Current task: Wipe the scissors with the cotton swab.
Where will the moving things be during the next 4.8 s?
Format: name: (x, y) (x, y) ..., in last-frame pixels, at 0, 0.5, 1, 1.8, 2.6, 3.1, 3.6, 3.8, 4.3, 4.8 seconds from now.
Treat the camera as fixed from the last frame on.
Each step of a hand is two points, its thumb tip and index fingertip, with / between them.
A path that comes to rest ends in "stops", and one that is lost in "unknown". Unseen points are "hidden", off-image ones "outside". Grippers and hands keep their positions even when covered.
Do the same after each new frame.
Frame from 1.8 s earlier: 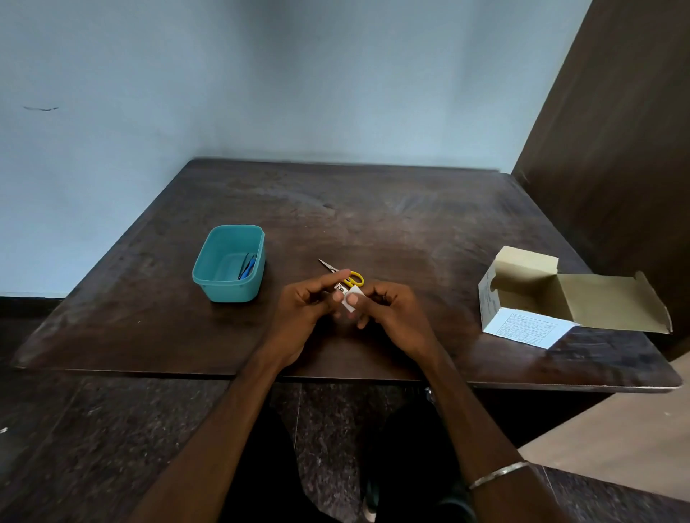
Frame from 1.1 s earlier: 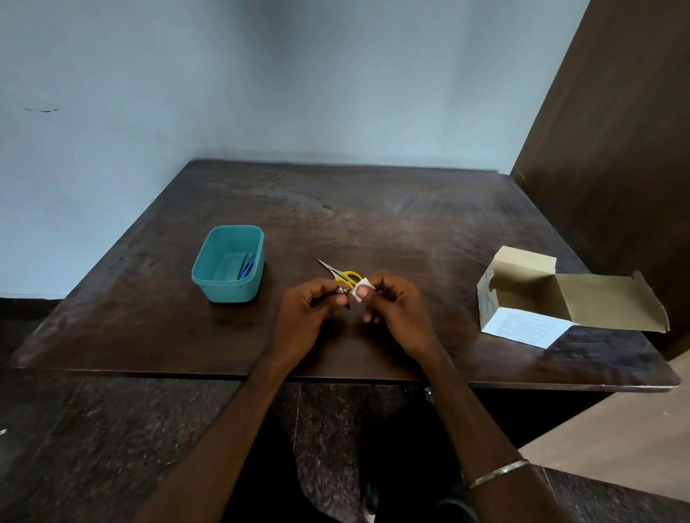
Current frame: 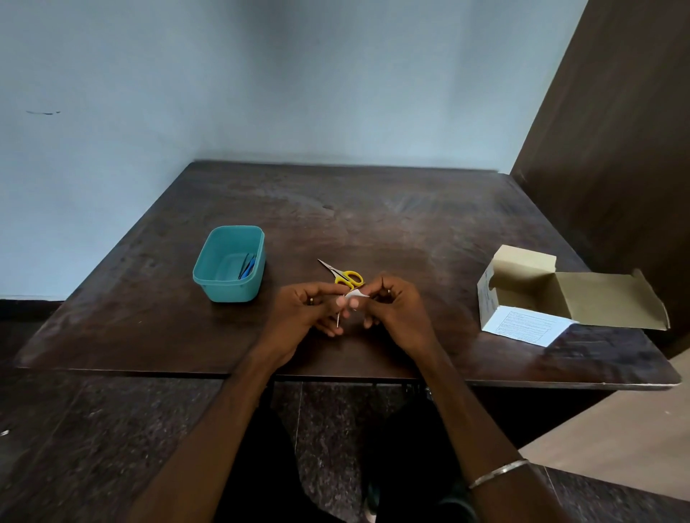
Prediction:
small white cotton swab pad: (355, 294) (360, 290) (360, 293) (358, 293) (351, 304) (352, 303) (353, 299) (353, 310) stops
right hand: (351, 301)/(362, 298) (357, 293)/(354, 296) (356, 295)/(356, 298) (360, 290)/(361, 290) (345, 304)/(349, 300) (347, 304)/(351, 301) (348, 302)/(351, 300) (348, 310)/(348, 300) (352, 297)/(349, 298) (348, 303)/(351, 302)

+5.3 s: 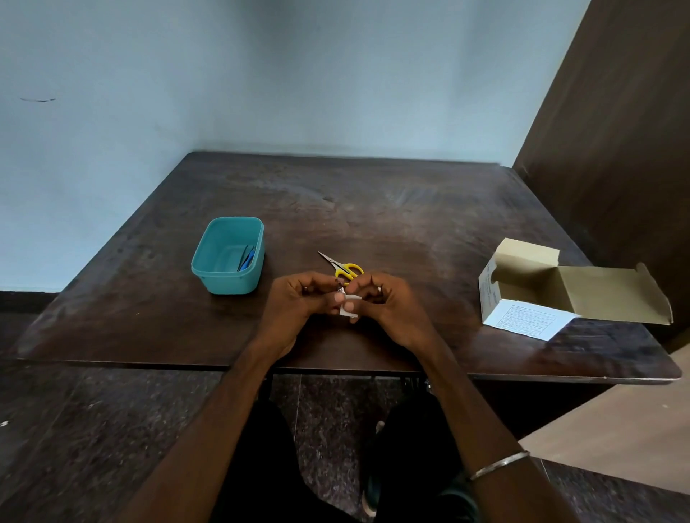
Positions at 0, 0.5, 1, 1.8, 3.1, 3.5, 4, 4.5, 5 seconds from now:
small white cotton swab pad: (349, 305) (354, 296) (350, 301) (348, 304) (352, 296) (351, 293) (354, 295) (353, 299) (359, 285)
left hand: (340, 297)/(342, 282) (335, 297)/(341, 279) (339, 303)/(348, 288) (337, 301)/(344, 289) (343, 311)/(351, 286) (340, 310)/(347, 286) (345, 300)/(350, 286) stops
right hand: (346, 305)/(349, 293) (352, 291)/(353, 291) (347, 297)/(352, 293) (344, 301)/(352, 299) (350, 295)/(358, 291) (348, 294)/(357, 292) (348, 298)/(357, 289) (349, 295)/(355, 291) (358, 283)/(366, 278)

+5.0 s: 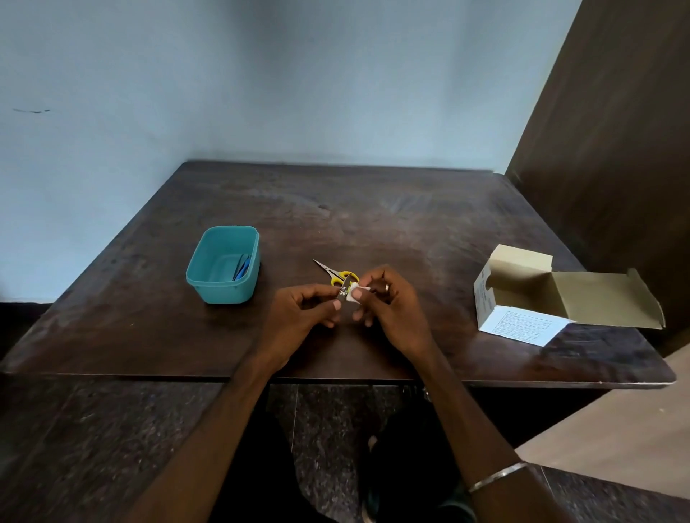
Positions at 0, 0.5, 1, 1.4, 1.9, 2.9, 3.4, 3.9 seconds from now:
small white cotton swab pad: (355, 292) (354, 296) (352, 297) (351, 298) (351, 299) (350, 306) (350, 302) (355, 297)
right hand: (354, 291)/(361, 286) (353, 297)/(348, 289) (349, 303)/(348, 293) (351, 300)/(352, 295) (350, 304)/(351, 295) (348, 306)/(349, 303) (349, 303)/(349, 300) (351, 297)/(353, 295)

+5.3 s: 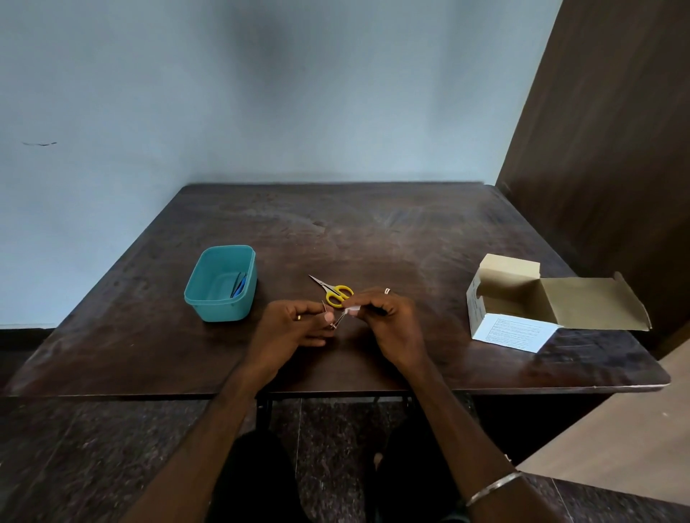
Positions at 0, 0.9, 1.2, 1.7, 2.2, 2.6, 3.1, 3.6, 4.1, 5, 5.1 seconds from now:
yellow-handled scissors: (333, 290) (333, 290) (333, 290) (333, 290) (333, 290) (333, 290) (338, 292) (337, 292) (347, 294) (332, 295) (333, 302)
metal nail clipper: (334, 321) (333, 322) (293, 260) (223, 281) (224, 285) (225, 288) stops
small white cotton swab pad: (351, 310) (355, 304) (353, 305) (352, 307) (354, 306) (357, 302) stops
left hand: (331, 317)/(335, 310) (331, 322)/(337, 323) (291, 266)/(293, 268) (228, 277)/(220, 281) (224, 283)/(222, 277) (233, 242)/(230, 242) (331, 292)/(320, 298) (328, 295)/(322, 302) (334, 294)/(335, 282) (328, 287)/(328, 286) (330, 295)/(330, 292)
right hand: (351, 311)/(346, 299) (353, 307)/(352, 295) (352, 307)/(350, 301) (351, 306)/(350, 301) (352, 304)/(350, 301) (357, 300)/(354, 298) (362, 297)/(359, 294) (363, 294)/(360, 291) (356, 301)/(353, 298) (357, 299)/(354, 296) (359, 300)/(358, 291)

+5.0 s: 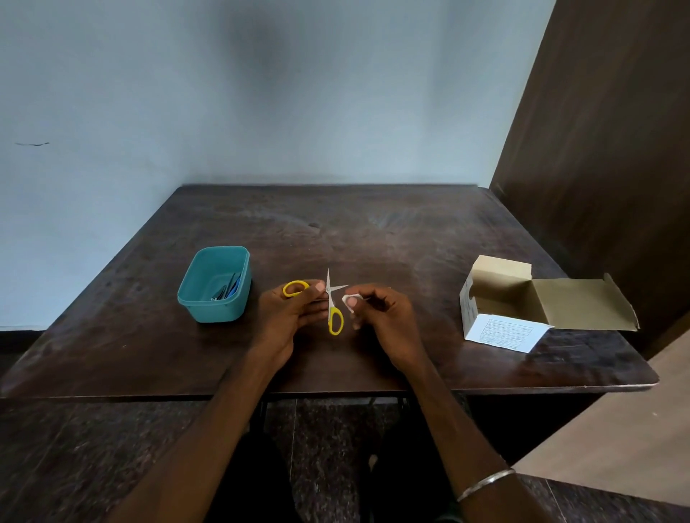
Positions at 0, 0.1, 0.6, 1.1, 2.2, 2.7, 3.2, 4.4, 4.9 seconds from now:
yellow-handled scissors: (326, 295) (327, 302) (331, 311) stops
small white cotton swab pad: (350, 300) (353, 301) (345, 308) (347, 305) (347, 305) (364, 294) (343, 307) (341, 312) (341, 313)
left hand: (322, 287)/(322, 286) (324, 295)/(324, 292) (327, 304)/(329, 299) stops
right hand: (350, 300)/(347, 297) (353, 300)/(352, 292) (342, 305)/(346, 304) (344, 301)/(344, 306) (343, 301)/(344, 308) (364, 291)/(361, 290) (350, 305)/(343, 301) (345, 308)/(341, 311) (346, 310)/(342, 313)

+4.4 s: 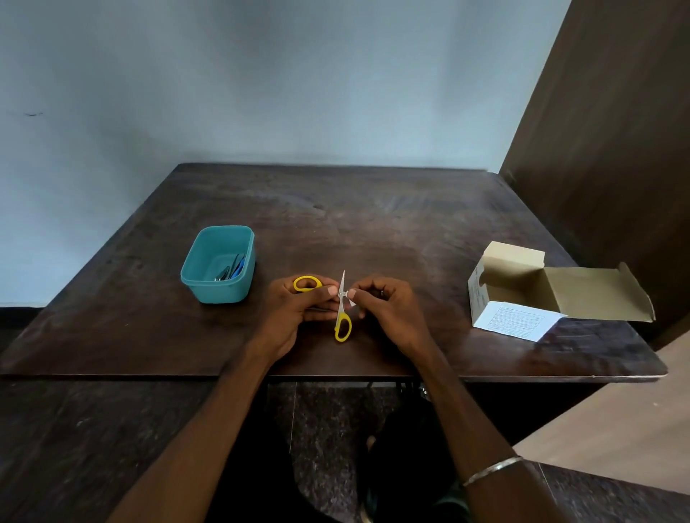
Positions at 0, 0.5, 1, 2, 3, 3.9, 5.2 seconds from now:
left hand: (334, 290)/(336, 286) (334, 290)/(336, 286) (334, 292)/(338, 287) (336, 295)/(332, 270) (334, 286)/(341, 285) (334, 276)/(335, 280) (338, 283)/(339, 286)
right hand: (352, 292)/(348, 295) (354, 294)/(350, 297) (350, 296)/(347, 299) (356, 283)/(351, 279) (348, 288)/(348, 287) (351, 291)/(348, 283) (347, 295)/(344, 296)

